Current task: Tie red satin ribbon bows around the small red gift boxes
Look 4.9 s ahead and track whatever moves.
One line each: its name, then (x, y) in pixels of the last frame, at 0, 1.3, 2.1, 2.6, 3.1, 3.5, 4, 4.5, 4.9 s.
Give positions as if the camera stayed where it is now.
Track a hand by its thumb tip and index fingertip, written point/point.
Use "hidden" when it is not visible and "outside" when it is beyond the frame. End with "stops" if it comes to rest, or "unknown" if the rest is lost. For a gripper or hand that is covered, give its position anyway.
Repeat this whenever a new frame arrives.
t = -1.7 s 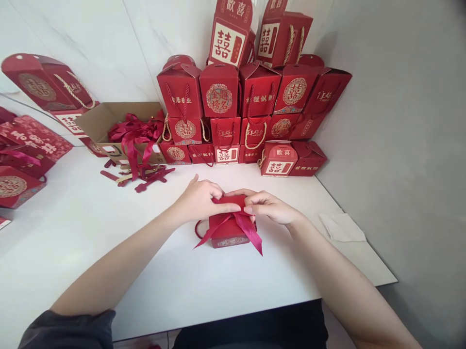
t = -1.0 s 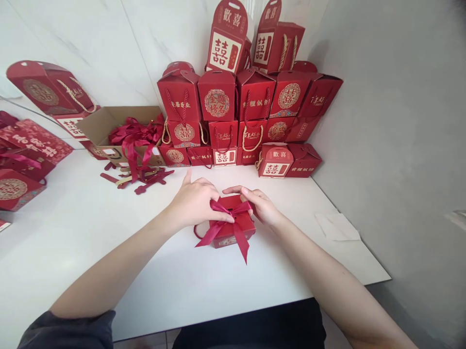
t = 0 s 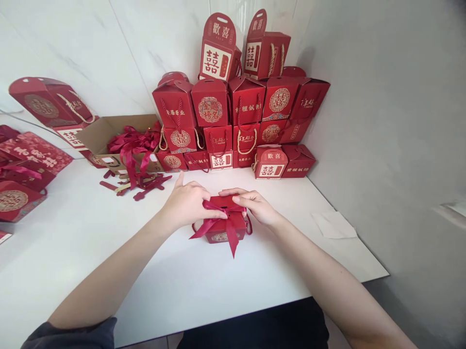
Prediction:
red gift box with gold medallion: (226, 222) (223, 220) (216, 218) (212, 217) (214, 220) stops
red satin ribbon bow: (226, 216) (223, 209) (220, 207) (219, 205) (219, 207) (219, 208) (223, 212) (227, 213) (229, 215)
right hand: (234, 198)/(243, 217) (238, 200)/(239, 209) (247, 264)/(258, 271) (244, 229)/(256, 235) (244, 192)/(245, 201) (238, 207)/(241, 211) (239, 198)/(245, 206) (236, 202)/(244, 210) (234, 202)/(238, 207)

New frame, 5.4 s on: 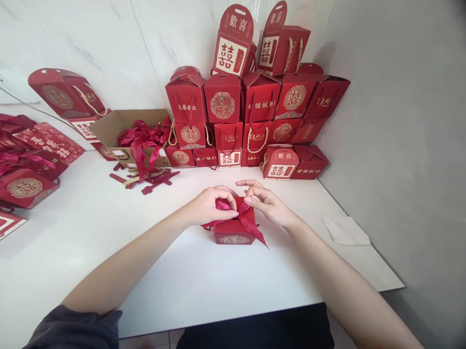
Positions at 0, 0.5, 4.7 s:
red gift box with gold medallion: (234, 225) (234, 224) (14, 191)
red satin ribbon bow: (237, 214) (236, 212) (3, 170)
left hand: (238, 214)/(236, 214) (242, 232)/(245, 196) (190, 130)/(192, 115)
right hand: (246, 199)/(249, 206) (261, 180)/(255, 186) (277, 227)/(264, 224)

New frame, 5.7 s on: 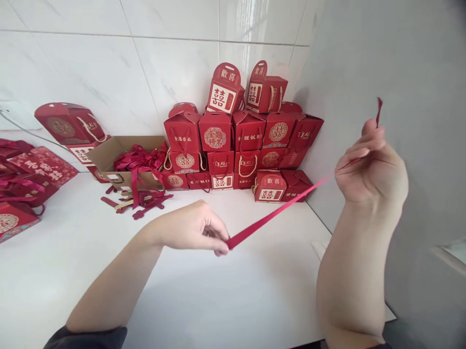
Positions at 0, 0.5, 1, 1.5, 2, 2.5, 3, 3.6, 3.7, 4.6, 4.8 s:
red double-happiness gift box with rope handles: (271, 187) (269, 190) (232, 216) (223, 233) (215, 225) stops
long red satin ribbon: (280, 209) (246, 264) (249, 280) (236, 277) (301, 268) (273, 247) (271, 246) (269, 246) (270, 246) (269, 246) (266, 247)
left hand: (231, 255)/(229, 258) outside (211, 237)/(206, 235) (225, 230)/(213, 233) (219, 224)/(215, 224) (213, 216)/(223, 215) (215, 217)/(224, 218) (216, 217)/(225, 217) stops
right hand: (377, 129)/(383, 124) (271, 172)/(270, 180) (243, 215)/(242, 221) (242, 200)/(256, 198) (306, 192)/(308, 199) (231, 211)/(233, 222) (230, 212)/(231, 224) (231, 204)/(231, 215) (231, 203)/(231, 215) (231, 210)/(228, 219) (232, 206)/(228, 216)

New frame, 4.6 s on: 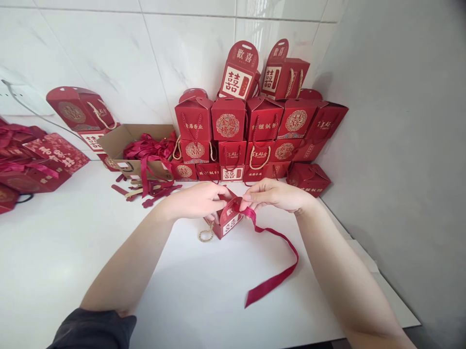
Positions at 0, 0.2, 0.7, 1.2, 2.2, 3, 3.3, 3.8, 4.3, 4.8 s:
red double-happiness gift box with rope handles: (228, 215) (227, 215) (225, 215) (224, 214) (227, 224) (226, 224) (226, 225) (226, 226) (228, 224) (228, 229)
long red satin ribbon: (286, 238) (283, 240) (284, 236) (272, 235) (269, 237) (267, 236) (266, 235) (264, 235) (246, 229) (253, 229)
left hand: (232, 206)/(239, 206) (232, 208)/(237, 206) (234, 203)/(236, 207) (226, 178)/(226, 184) (217, 204)/(223, 200) (217, 210)/(221, 200) (218, 211)/(221, 204) (222, 196)/(217, 201) (189, 179)/(187, 180) (227, 218)/(214, 220)
right hand: (245, 200)/(240, 209) (247, 195)/(241, 206) (245, 208)/(242, 216) (243, 192)/(237, 202) (223, 201)/(218, 203) (228, 200)/(226, 204) (228, 204)/(223, 209) (227, 204)/(216, 208) (261, 196)/(258, 209) (250, 223)/(250, 234)

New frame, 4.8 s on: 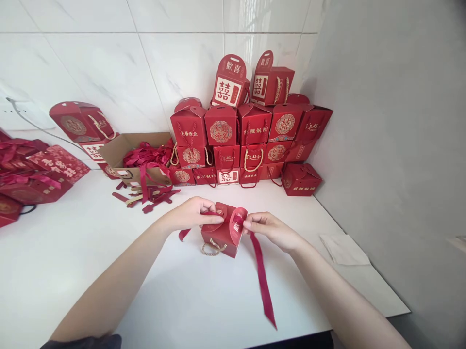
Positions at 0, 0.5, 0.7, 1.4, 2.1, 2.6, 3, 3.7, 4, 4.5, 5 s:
red double-happiness gift box with rope handles: (224, 230) (237, 231) (237, 230) (241, 230) stops
long red satin ribbon: (248, 228) (243, 219) (242, 221) (252, 208) (243, 179) (239, 172) (236, 171) (240, 173) (244, 176) stops
left hand: (223, 219)/(211, 221) (221, 218)/(212, 226) (219, 224)/(211, 232) unknown
right hand: (244, 222)/(245, 233) (250, 213)/(256, 226) (256, 218)/(263, 224) (297, 162)/(302, 160) (246, 155)/(242, 151) (246, 159)/(243, 169) (242, 163)/(241, 174) (253, 153)/(255, 159) (255, 154)/(256, 159) (252, 156)/(255, 161) (255, 158)/(257, 163)

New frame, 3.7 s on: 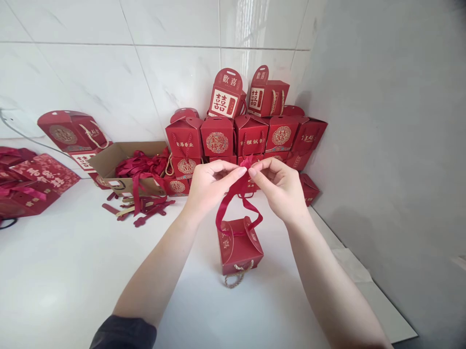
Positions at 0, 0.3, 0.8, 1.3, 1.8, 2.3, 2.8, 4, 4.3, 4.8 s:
red double-happiness gift box with rope handles: (240, 245) (240, 245) (240, 245) (240, 245) (240, 245) (240, 245) (240, 245) (243, 252) stops
long red satin ribbon: (237, 189) (242, 193) (240, 191) (242, 194) (243, 195) (242, 197) (237, 210) (256, 206) stops
left hand: (247, 170)/(245, 172) (247, 172)/(246, 179) (244, 170)/(244, 183) (243, 177)/(241, 189) (244, 175)/(243, 188) (246, 174)/(243, 180) (241, 182)/(234, 188) (241, 253)/(246, 232) (243, 252)/(250, 239) (247, 247)/(251, 239)
right hand: (251, 170)/(253, 175) (253, 171)/(254, 175) (251, 173)/(253, 178) (253, 175)/(256, 180) (254, 176)/(258, 181) (247, 180)/(249, 177) (239, 194)/(242, 198) (270, 172)/(276, 183) (269, 173)/(273, 183) (271, 170)/(277, 182)

